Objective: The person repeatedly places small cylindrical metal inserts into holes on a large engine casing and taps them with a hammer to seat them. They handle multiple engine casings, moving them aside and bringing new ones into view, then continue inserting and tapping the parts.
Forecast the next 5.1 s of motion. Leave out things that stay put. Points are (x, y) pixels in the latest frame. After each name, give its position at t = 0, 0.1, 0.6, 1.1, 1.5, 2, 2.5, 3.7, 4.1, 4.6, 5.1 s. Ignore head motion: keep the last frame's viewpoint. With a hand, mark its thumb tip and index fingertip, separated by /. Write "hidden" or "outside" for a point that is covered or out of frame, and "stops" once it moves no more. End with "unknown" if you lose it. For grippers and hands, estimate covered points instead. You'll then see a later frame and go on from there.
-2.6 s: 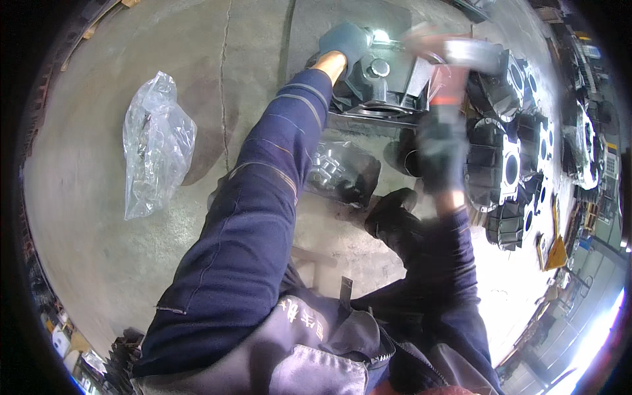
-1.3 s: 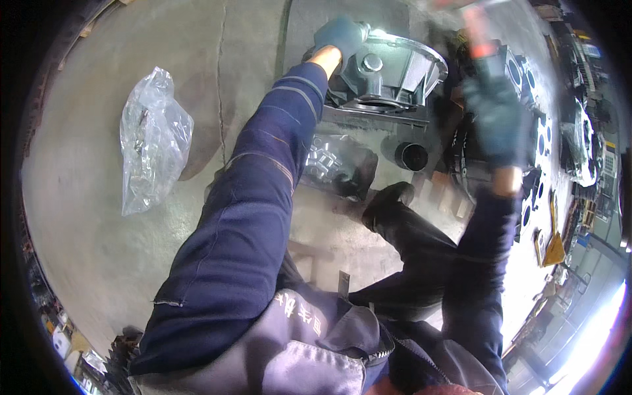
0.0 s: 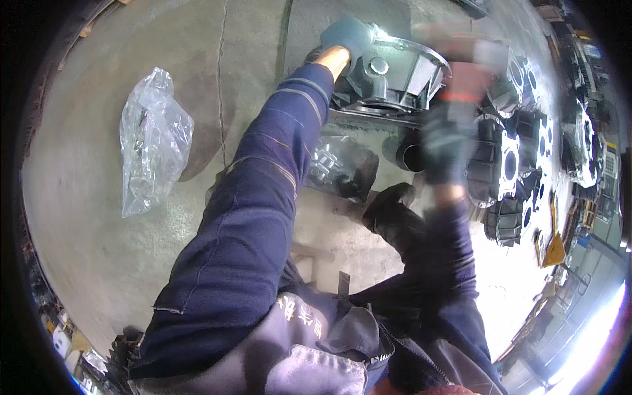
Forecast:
red-headed hammer: (464, 79) (400, 79) (399, 86) (424, 76) (569, 79) (361, 156) (356, 167) (343, 186) stops
large dark engine casing: (387, 76) (386, 78) (385, 80) (386, 80) (387, 77) (383, 78) (375, 78) (374, 79) (379, 76) (385, 74) (361, 87)
small cylindrical metal insert: hidden hidden hidden hidden (368, 31) (359, 26) (328, 37) (319, 36) (359, 21) hidden hidden
left hand: (371, 22)/(357, 30) (372, 25)/(359, 35) (378, 31)/(365, 35) (376, 30)/(361, 32) (372, 29)/(356, 36) (363, 23)/(344, 29) (327, 33)/(319, 35) (328, 29)/(320, 42) (376, 21)/(350, 27) (421, 29)/(392, 29) (373, 24)/(348, 30)
right hand: (491, 113)/(495, 104) (435, 124)/(450, 112) (411, 131)/(425, 124) (409, 120)/(429, 113) (508, 83)/(510, 86) (348, 190)/(346, 191) (361, 159)/(378, 153) (357, 111)/(356, 104) (401, 106)/(375, 99) (421, 104)/(395, 89) (404, 119)/(382, 110)

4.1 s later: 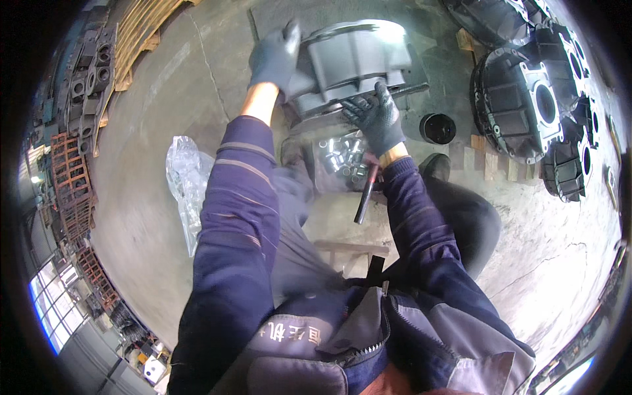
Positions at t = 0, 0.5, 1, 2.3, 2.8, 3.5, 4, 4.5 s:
large dark engine casing: (351, 65) (350, 62) (340, 83) (350, 68) (320, 88) stops
small cylindrical metal insert: (291, 30) hidden hidden (318, 25) (428, 106) (411, 101) (412, 106) (414, 106)
left hand: (301, 22)/(292, 38) (345, 0)/(327, 16) (304, 24)/(295, 40) (325, 23)/(309, 26) (414, 107)/(425, 97) (395, 101)/(401, 83) stops
right hand: (384, 86)/(361, 88) (400, 76)/(372, 70) (398, 96)/(376, 95) (423, 106)/(427, 111) (427, 122)/(439, 89) (413, 114)/(417, 84) (420, 116)/(418, 91) (420, 116)/(417, 94)

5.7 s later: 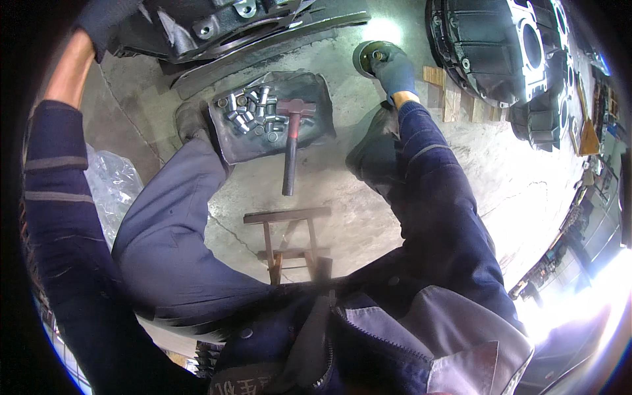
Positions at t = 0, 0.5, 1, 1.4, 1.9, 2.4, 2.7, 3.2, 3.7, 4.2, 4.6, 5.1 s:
red-headed hammer: (293, 135) (293, 135) (293, 135) (293, 135) (293, 135) (293, 135) (293, 135) (293, 135) (293, 135) (294, 133) (298, 130) (434, 28)
large dark engine casing: (212, 22) (210, 26) (208, 29) outside outside outside outside outside outside outside outside outside
small cylindrical metal insert: (378, 56) (372, 54) (387, 54) outside outside outside outside outside outside outside stops
right hand: (376, 57)/(380, 49) (369, 57)/(375, 54) (381, 53)/(385, 49) outside outside outside outside outside outside (286, 155)/(289, 156) (292, 137)/(287, 139) (389, 123)/(387, 107)

